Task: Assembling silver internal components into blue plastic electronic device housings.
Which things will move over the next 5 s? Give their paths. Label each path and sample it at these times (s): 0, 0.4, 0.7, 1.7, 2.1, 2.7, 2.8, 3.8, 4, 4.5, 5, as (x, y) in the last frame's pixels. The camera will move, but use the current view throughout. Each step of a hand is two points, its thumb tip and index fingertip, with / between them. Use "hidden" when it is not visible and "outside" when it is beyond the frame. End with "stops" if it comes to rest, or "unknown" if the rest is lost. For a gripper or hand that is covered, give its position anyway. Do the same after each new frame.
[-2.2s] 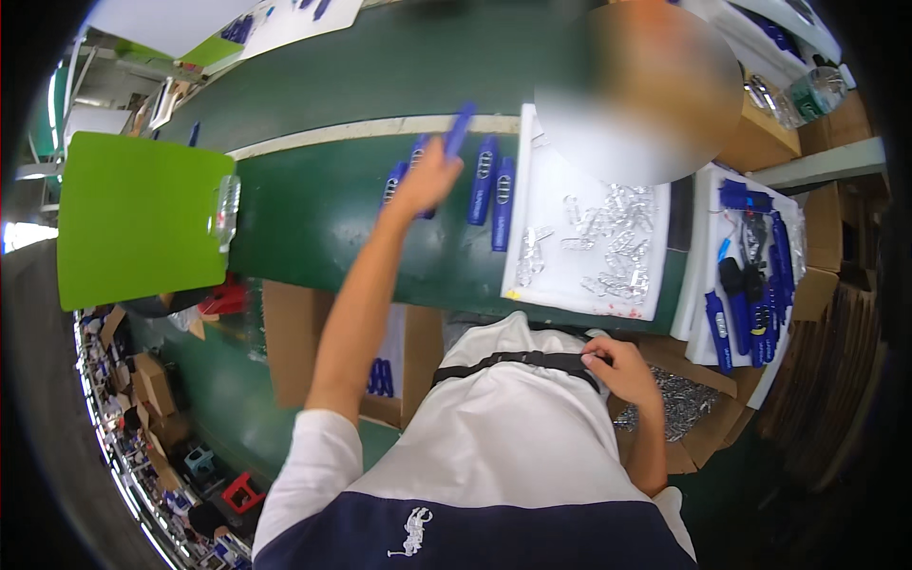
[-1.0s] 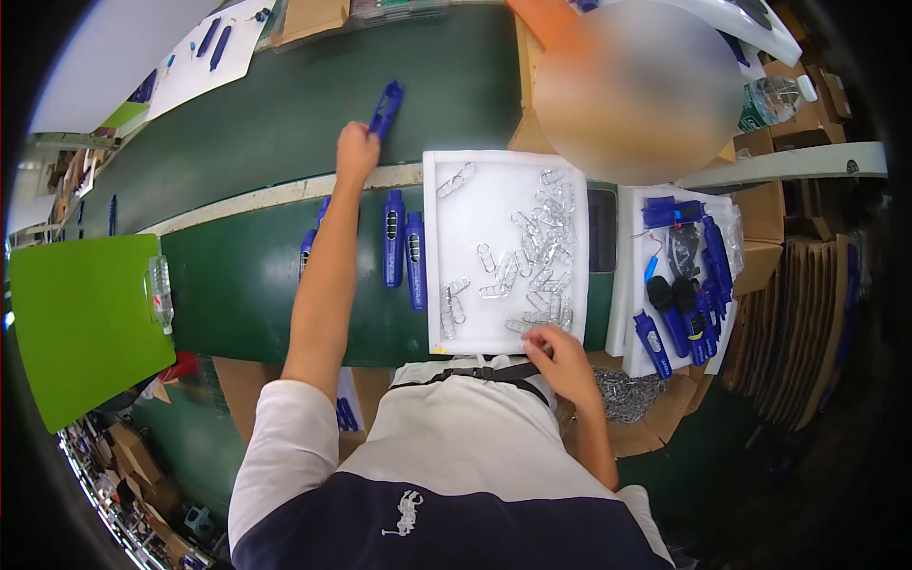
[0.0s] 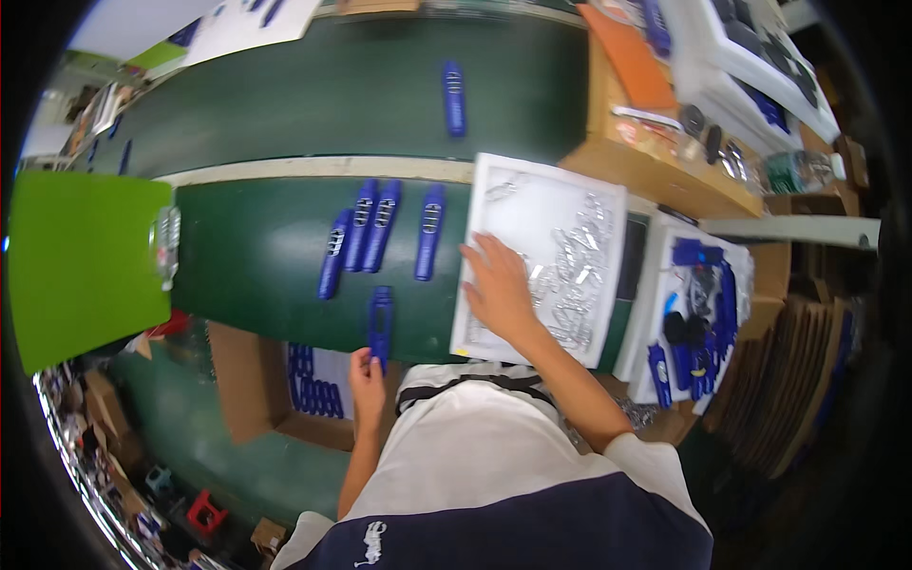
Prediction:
empty blue housing: (380, 328) (402, 307) (395, 304) stops
left hand: (376, 355)/(371, 347) (389, 344)/(377, 331) (428, 358)/(431, 351) (507, 408)/(510, 386) (490, 443)/(496, 415) (490, 445)/(489, 417) (491, 447)/(492, 419) (495, 449)/(496, 417) stops
right hand: (474, 284)/(470, 247) (523, 380)/(518, 364) (532, 399)/(526, 385) (521, 402)/(518, 400) (515, 436)/(508, 426) (507, 430)/(513, 428) (507, 429)/(514, 427) (507, 434)/(514, 428) (503, 434)/(509, 426) stops

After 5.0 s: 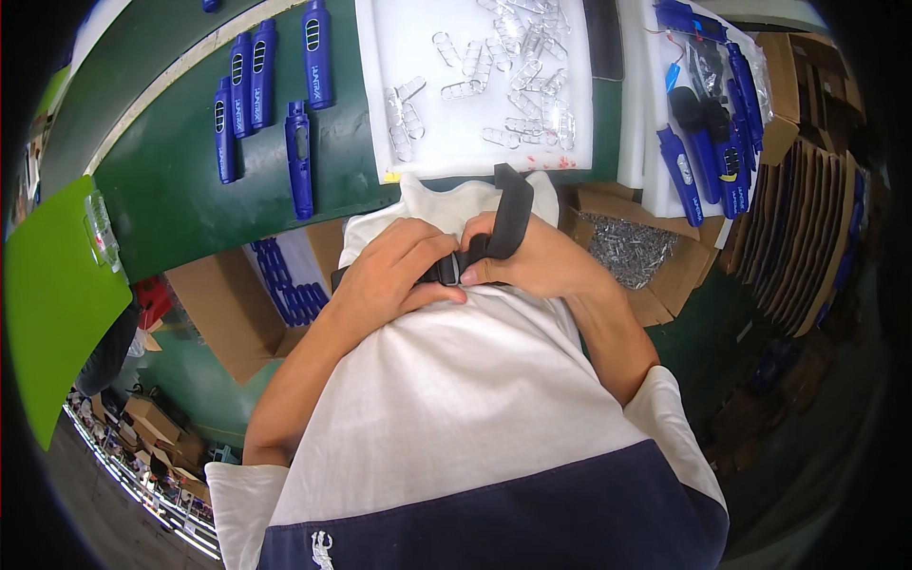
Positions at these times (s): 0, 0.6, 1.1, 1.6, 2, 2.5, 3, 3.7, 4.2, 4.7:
left hand: (460, 302)/(452, 248) (458, 293)/(450, 248) (456, 299)/(451, 228) (434, 276)/(435, 210) (428, 279)/(413, 238) (438, 280)/(417, 263) (449, 277)/(439, 245) (475, 290)/(474, 251) stops
right hand: (463, 283)/(468, 263) (475, 281)/(475, 267) (539, 208)/(555, 168) (483, 254)/(492, 199) (438, 290)/(454, 243) (464, 286)/(478, 253) (477, 277)/(489, 252) (508, 258)/(523, 248) (499, 274)/(522, 271) (491, 272)/(495, 269)

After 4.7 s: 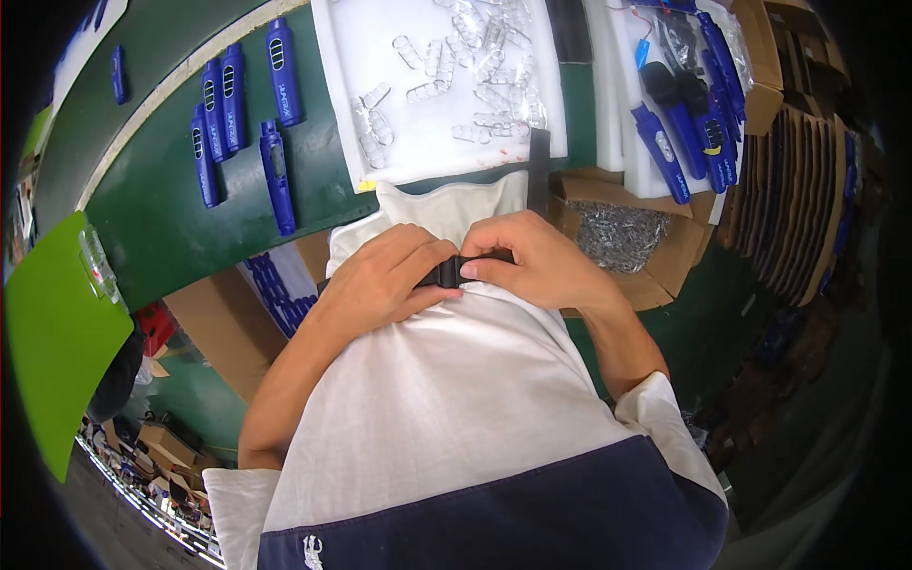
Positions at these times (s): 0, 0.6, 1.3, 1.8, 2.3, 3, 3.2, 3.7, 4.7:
left hand: (453, 296)/(451, 253) (456, 295)/(449, 253) (459, 275)/(456, 242) (458, 247)/(450, 224) (468, 255)/(461, 223) (400, 288)/(393, 245) (406, 288)/(395, 251) (412, 289)/(398, 256) (404, 283)/(392, 245)
right hand: (470, 271)/(473, 267) (472, 265)/(473, 262) (515, 256)/(522, 240) (476, 252)/(485, 233) (502, 235)/(511, 249) (474, 253)/(467, 213) (444, 255)/(436, 244) (438, 258)/(446, 254) (415, 242)/(425, 238)

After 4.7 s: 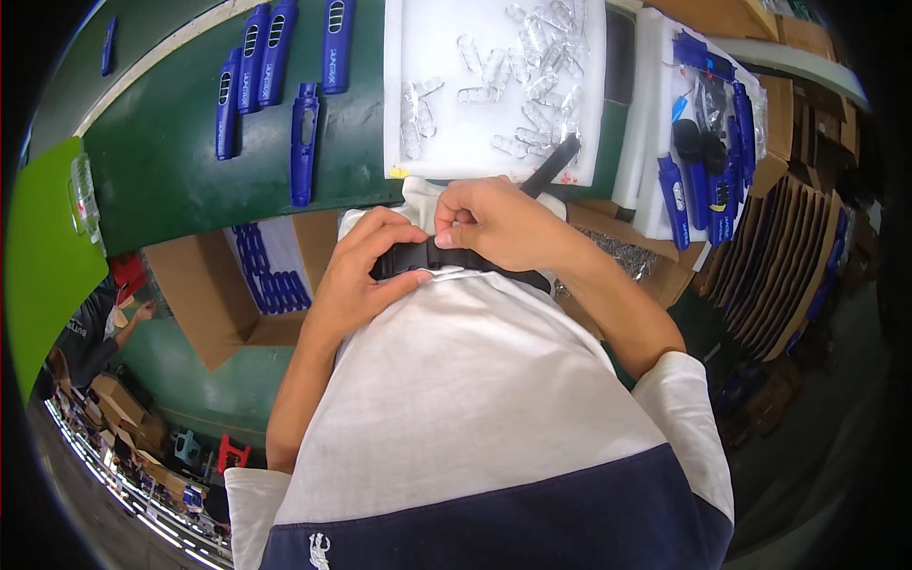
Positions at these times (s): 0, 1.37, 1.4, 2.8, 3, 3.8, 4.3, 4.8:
left hand: (424, 277)/(420, 237) (430, 247)/(433, 224) (432, 250)/(435, 225) (446, 226)/(441, 217) (482, 225)/(478, 205) (485, 236)/(477, 213) (488, 234)/(475, 211) (477, 235)/(463, 217)
right hand: (442, 239)/(452, 237) (506, 266)/(517, 252) (507, 264)/(516, 258) (512, 218)/(513, 227) (510, 214)/(509, 226) (512, 201)/(514, 233) (505, 200)/(506, 227) (519, 203)/(522, 219)

